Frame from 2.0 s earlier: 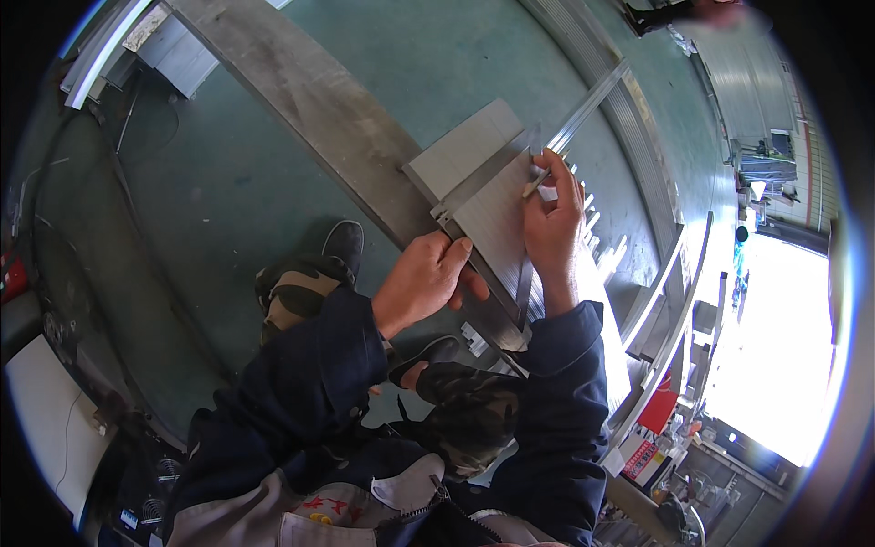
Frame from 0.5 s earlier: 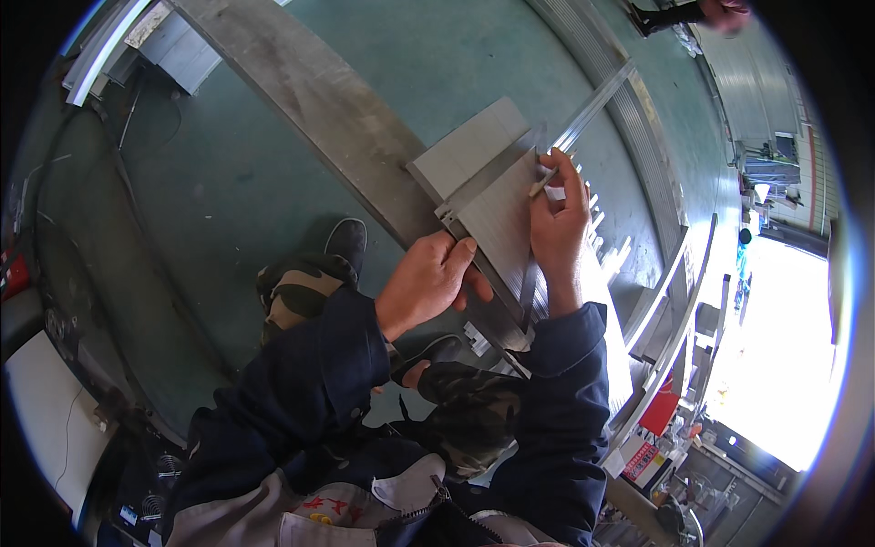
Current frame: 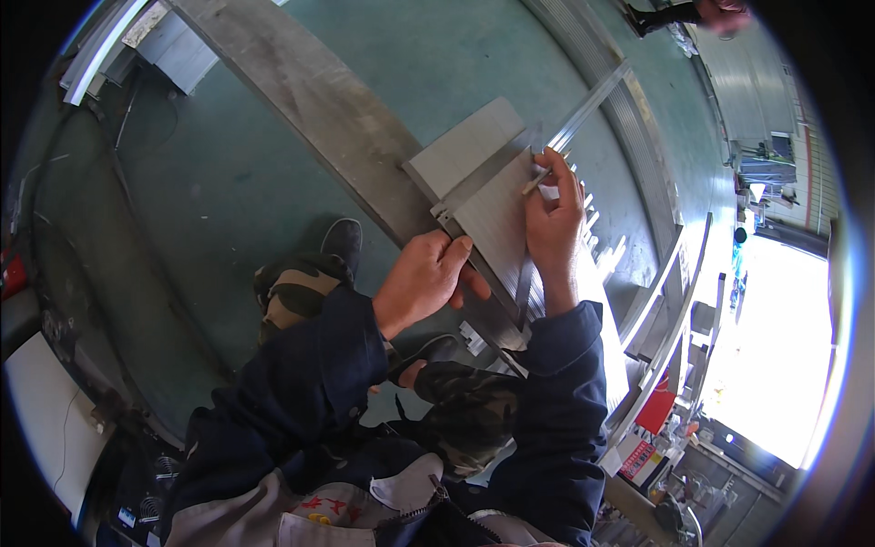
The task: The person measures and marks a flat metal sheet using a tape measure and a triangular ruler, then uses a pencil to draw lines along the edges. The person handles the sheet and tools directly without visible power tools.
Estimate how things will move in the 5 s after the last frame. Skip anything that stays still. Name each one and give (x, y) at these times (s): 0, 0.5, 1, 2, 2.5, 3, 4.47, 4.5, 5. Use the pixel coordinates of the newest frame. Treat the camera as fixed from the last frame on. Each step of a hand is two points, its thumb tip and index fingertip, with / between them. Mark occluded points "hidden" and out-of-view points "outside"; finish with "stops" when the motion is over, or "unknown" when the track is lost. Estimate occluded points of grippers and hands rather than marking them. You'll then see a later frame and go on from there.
pencil: (537, 181) (561, 179) (515, 157) (514, 162) (503, 152) (506, 155) (511, 156) (513, 156) (539, 135)
right hand: (537, 191)/(544, 152) (555, 175)/(555, 145) (508, 155)/(492, 150) (508, 158)/(492, 153) (493, 153)/(482, 152) (495, 153)/(483, 155) (502, 154)/(491, 152) (504, 152)/(493, 151) (530, 133)/(521, 133)

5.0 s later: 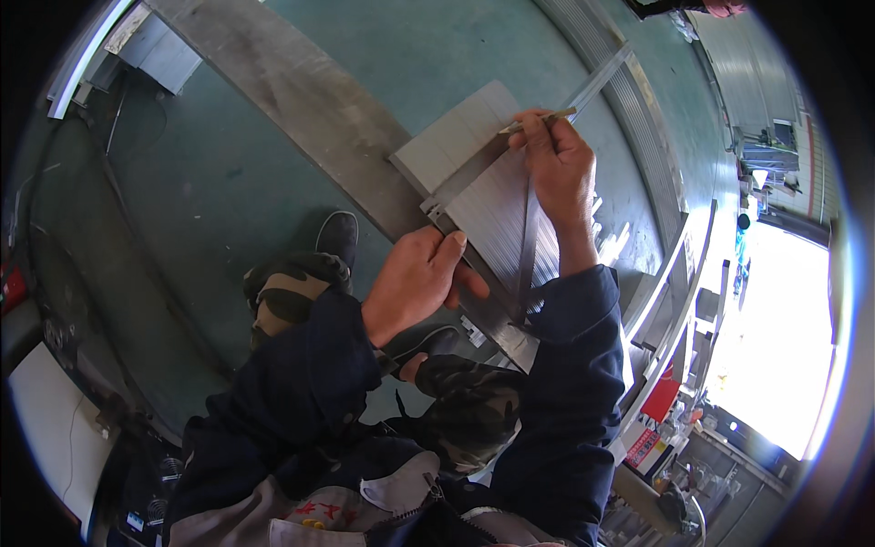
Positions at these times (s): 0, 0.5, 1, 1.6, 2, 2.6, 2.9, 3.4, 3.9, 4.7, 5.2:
metal triangular ruler: (491, 213) (493, 212) (480, 202) (434, 4) (420, 6) (421, 11) (417, 13) (423, 19) (565, 178) (484, 197) (483, 201)
pencil: (537, 120) (567, 102) (611, 176) (537, 158) (540, 160) (529, 168) (517, 190) (523, 189) (637, 272) (585, 268) (582, 272)
left hand: (464, 232)/(470, 260) (462, 233)/(467, 260) (418, 208)/(437, 244) (343, 37)/(385, 82) (343, 40)/(377, 85) (349, 40)/(385, 87) (347, 39)/(385, 85) (383, 34)/(415, 13) (512, 236)/(572, 222) (434, 241)/(483, 240) (433, 247)/(475, 244)
right hand: (527, 118)/(518, 118) (555, 98)/(548, 97) (604, 159)/(599, 145) (523, 148)/(526, 140) (524, 152)/(527, 142) (514, 160)/(514, 152) (499, 182)/(496, 173) (503, 180)/(497, 171) (635, 259)/(641, 237) (580, 250)/(585, 234) (577, 254)/(582, 237)

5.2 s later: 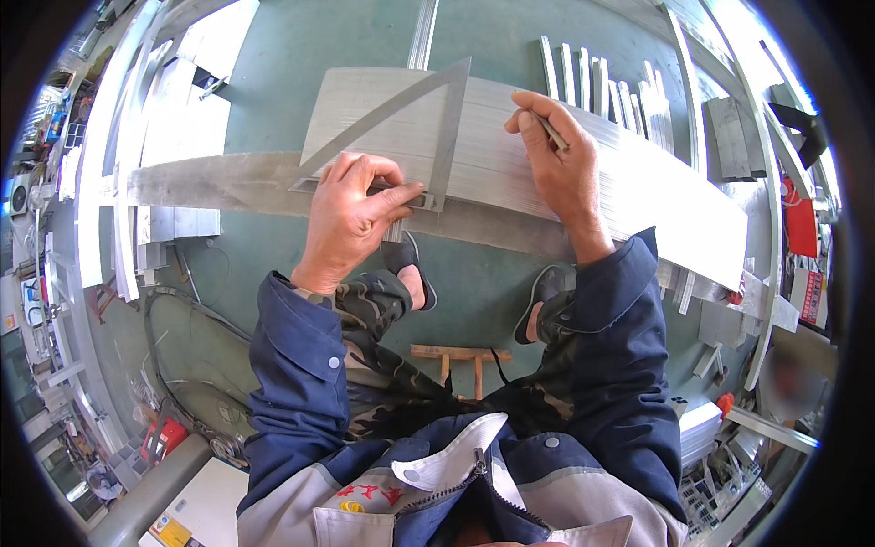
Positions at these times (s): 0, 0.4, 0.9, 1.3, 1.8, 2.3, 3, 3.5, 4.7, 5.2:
pencil: (550, 130) (545, 129) (543, 130) (539, 129) (525, 119) (511, 105) (495, 169) (492, 182) (502, 92) (500, 106)
right hand: (523, 118)/(519, 100) (518, 119)/(513, 102) (515, 120)/(511, 102) (518, 122)/(509, 101) (506, 116)/(500, 95) (494, 104)/(491, 90) (485, 170)/(483, 157) (482, 181)/(480, 170) (485, 87)/(485, 80) (489, 104)/(485, 95)

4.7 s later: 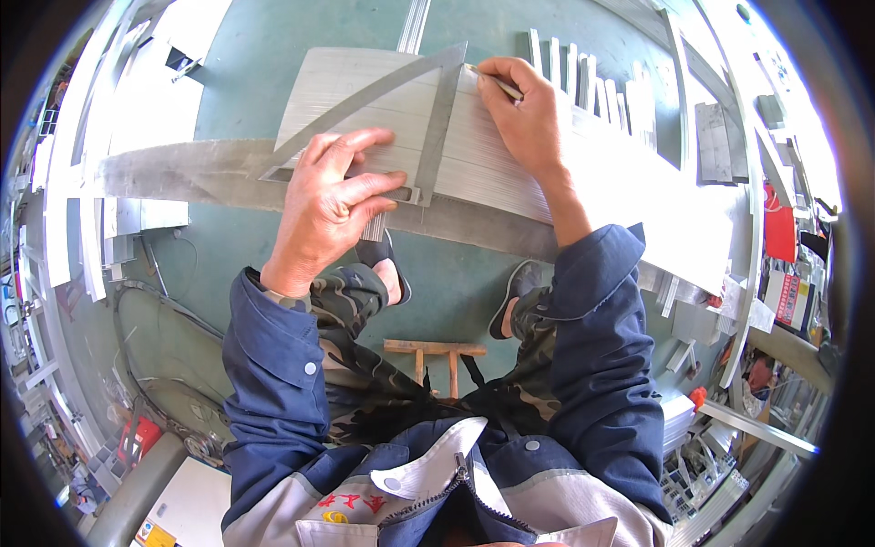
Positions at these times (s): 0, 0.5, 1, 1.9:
metal triangular ruler: (386, 139) (384, 140) (384, 140) (471, 160)
pencil: (498, 83) (496, 99) (486, 155) (641, 124)
left hand: (383, 207)/(400, 177) (383, 207)/(400, 176) (388, 207)/(401, 178) (464, 222)/(500, 206)
right hand: (480, 77)/(481, 70) (484, 96)/(480, 85) (475, 154)/(469, 142) (638, 123)/(631, 104)

